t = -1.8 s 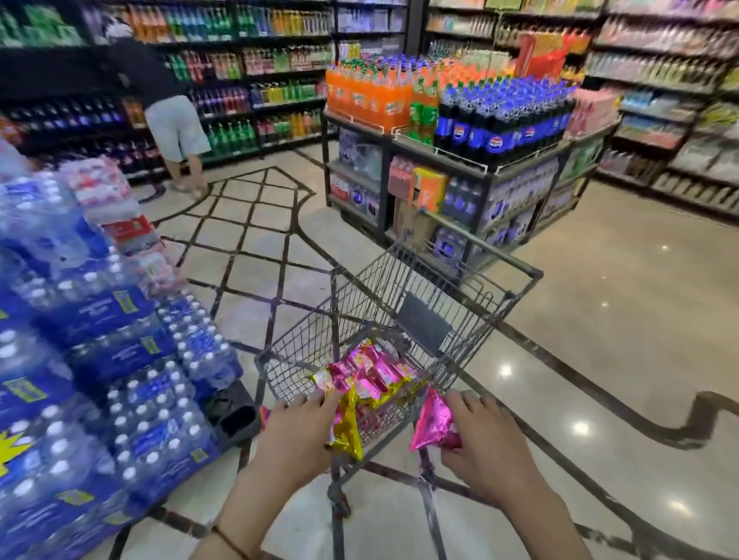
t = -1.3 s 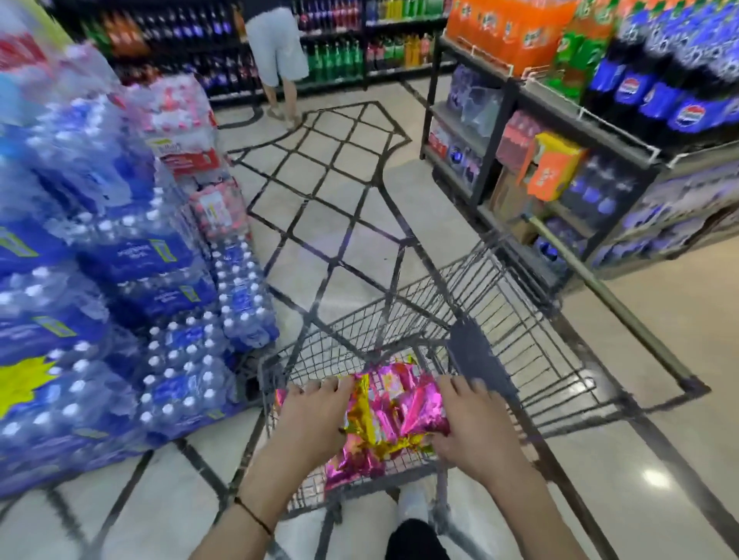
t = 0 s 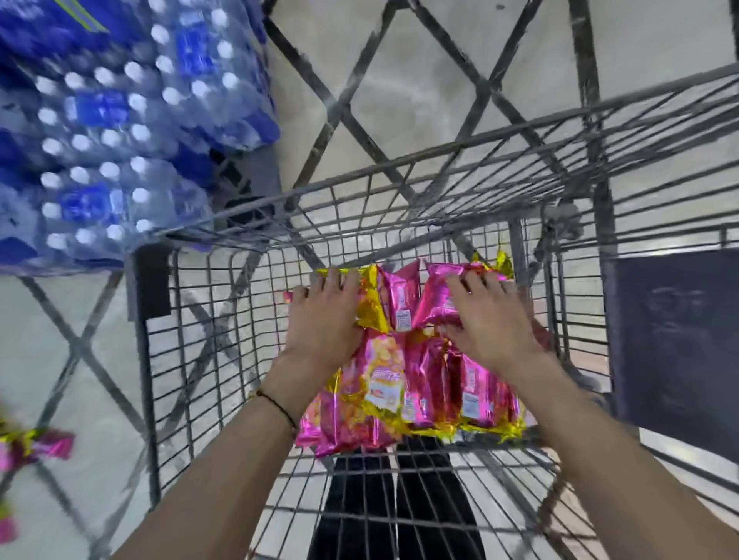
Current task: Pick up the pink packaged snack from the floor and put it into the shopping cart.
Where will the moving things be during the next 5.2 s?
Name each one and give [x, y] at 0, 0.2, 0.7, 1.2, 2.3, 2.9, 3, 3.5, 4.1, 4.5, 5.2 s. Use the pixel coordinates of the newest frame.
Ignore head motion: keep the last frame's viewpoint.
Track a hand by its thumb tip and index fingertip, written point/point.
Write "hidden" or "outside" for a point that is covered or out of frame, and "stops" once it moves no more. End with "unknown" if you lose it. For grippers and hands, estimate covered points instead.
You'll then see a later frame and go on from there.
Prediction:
left hand: [357, 326]/[349, 276] [353, 326]/[344, 271] [344, 346]/[329, 286] unknown
right hand: [441, 330]/[452, 279] [444, 331]/[452, 278] [485, 362]/[488, 288] unknown

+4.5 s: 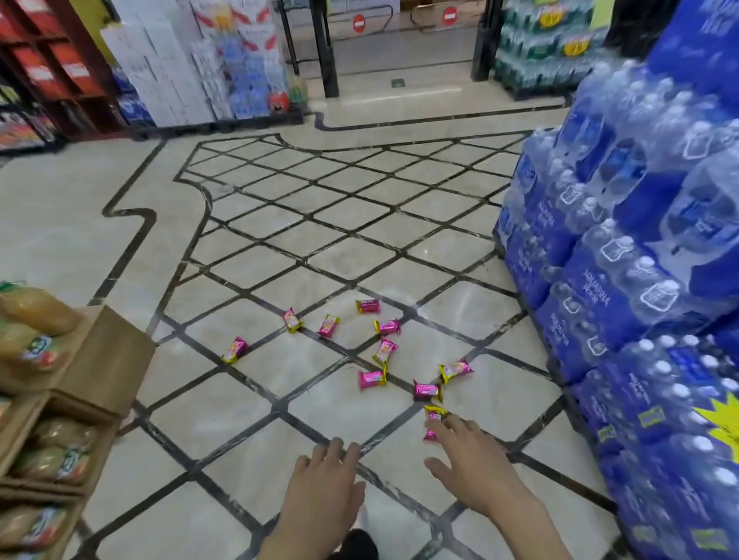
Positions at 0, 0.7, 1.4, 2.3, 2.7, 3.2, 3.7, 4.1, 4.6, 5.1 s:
pink and gold snack packet: [371, 378] [371, 378] [371, 378] [371, 378] [378, 377] [381, 369] [389, 320] [399, 282] [384, 229] [395, 201]
pink and gold snack packet: [434, 423] [434, 423] [434, 423] [434, 423] [434, 421] [428, 397] [447, 351] [461, 313] [467, 240] [475, 200]
left hand: [358, 520]/[352, 476] [358, 336]/[363, 316] [371, 349]/[376, 337] [376, 387]/[386, 368] [374, 387]/[386, 373] [378, 378]/[387, 365] [387, 331]/[397, 315] [399, 291]/[408, 273] [389, 238]/[390, 216] [405, 209]/[402, 183]
right hand: [426, 453]/[425, 417] [426, 325]/[432, 318] [428, 351]/[433, 348] [421, 420]/[436, 404] [427, 423]/[436, 406] [421, 400]/[431, 382] [439, 355]/[450, 335] [450, 322]/[465, 296] [455, 252]/[475, 219] [465, 210]/[486, 177]

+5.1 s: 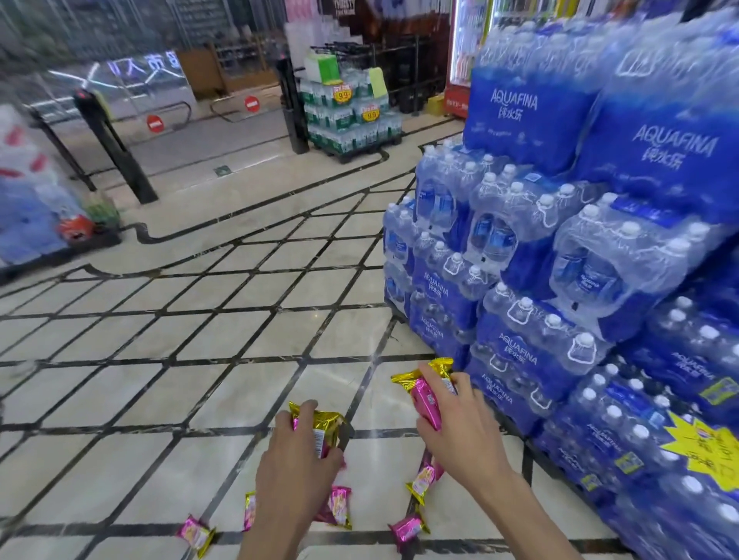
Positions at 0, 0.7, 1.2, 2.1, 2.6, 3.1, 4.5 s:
pink and gold snack packet: [318, 439] [368, 428] [544, 550] hidden hidden hidden hidden
pink and gold snack packet: [427, 395] [489, 449] outside hidden hidden hidden hidden
left hand: [338, 443]/[315, 400] [385, 438]/[377, 383] outside/[576, 501] unknown
right hand: [419, 411]/[426, 358] [473, 452]/[495, 401] outside unknown

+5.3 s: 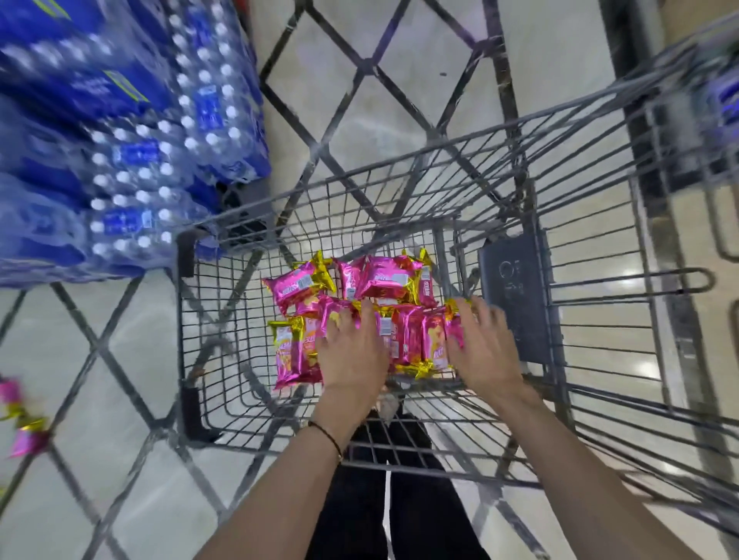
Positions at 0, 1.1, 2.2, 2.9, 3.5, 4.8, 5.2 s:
left hand: [382, 338]/[360, 298] outside/[16, 483] unknown
right hand: [448, 336]/[459, 300] [224, 474]/[194, 351] outside outside outside outside outside

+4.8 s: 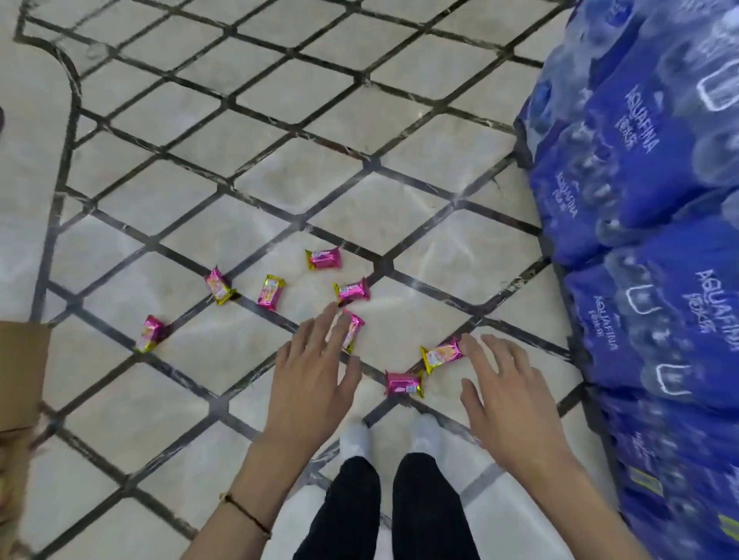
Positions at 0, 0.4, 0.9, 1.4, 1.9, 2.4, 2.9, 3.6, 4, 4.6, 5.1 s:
pink and gold snack packet: [350, 330] [350, 330] [350, 330] [348, 324] [352, 339] [339, 310] [314, 256] [206, 122] [521, 148] hidden hidden
pink and gold snack packet: [442, 354] [442, 354] [442, 354] [441, 355] [431, 366] [431, 349] [463, 311] outside hidden hidden hidden
left hand: [356, 358]/[348, 314] [374, 354]/[370, 331] [362, 342]/[359, 320] [355, 337]/[355, 316] [359, 354]/[360, 331] [344, 339]/[349, 300] [333, 314]/[336, 232] [255, 282]/[261, 68] [487, 369]/[651, 106] unknown
right hand: [468, 384]/[468, 342] [436, 363]/[435, 342] [442, 372]/[425, 347] [442, 370]/[433, 345] [426, 379]/[431, 354] [418, 368]/[434, 338] [437, 357]/[471, 299] [697, 280]/outside unknown

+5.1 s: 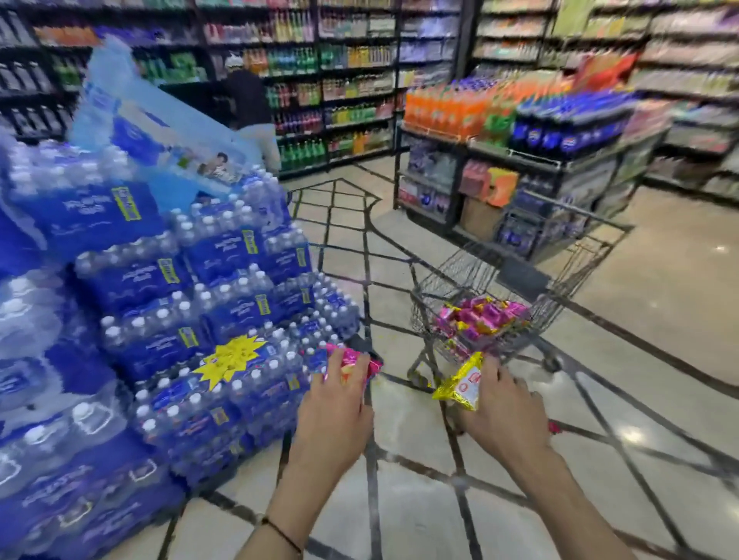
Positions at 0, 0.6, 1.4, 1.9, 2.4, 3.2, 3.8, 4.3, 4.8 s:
pink and gold snack packet: [350, 368] [571, 327] [525, 238] [500, 242] [486, 270] [476, 298] [484, 267] hidden hidden
pink and gold snack packet: [471, 387] [670, 383] [565, 249] [527, 245] [508, 273] [507, 299] [511, 264] hidden hidden
left hand: [361, 404]/[363, 353] [577, 358]/[583, 317] [534, 256]/[533, 234] [516, 249]/[504, 238] [500, 276]/[487, 264] [491, 302]/[476, 293] [499, 268]/[482, 265] [492, 259]/[470, 261] [603, 324]/[599, 345]
right hand: [455, 401]/[485, 363] [649, 390]/[679, 367] [553, 256]/[569, 244] [525, 251]/[527, 240] [508, 276]/[507, 269] [503, 303]/[510, 296] [509, 263]/[502, 257] [505, 236]/[490, 237] [545, 281]/[526, 286]

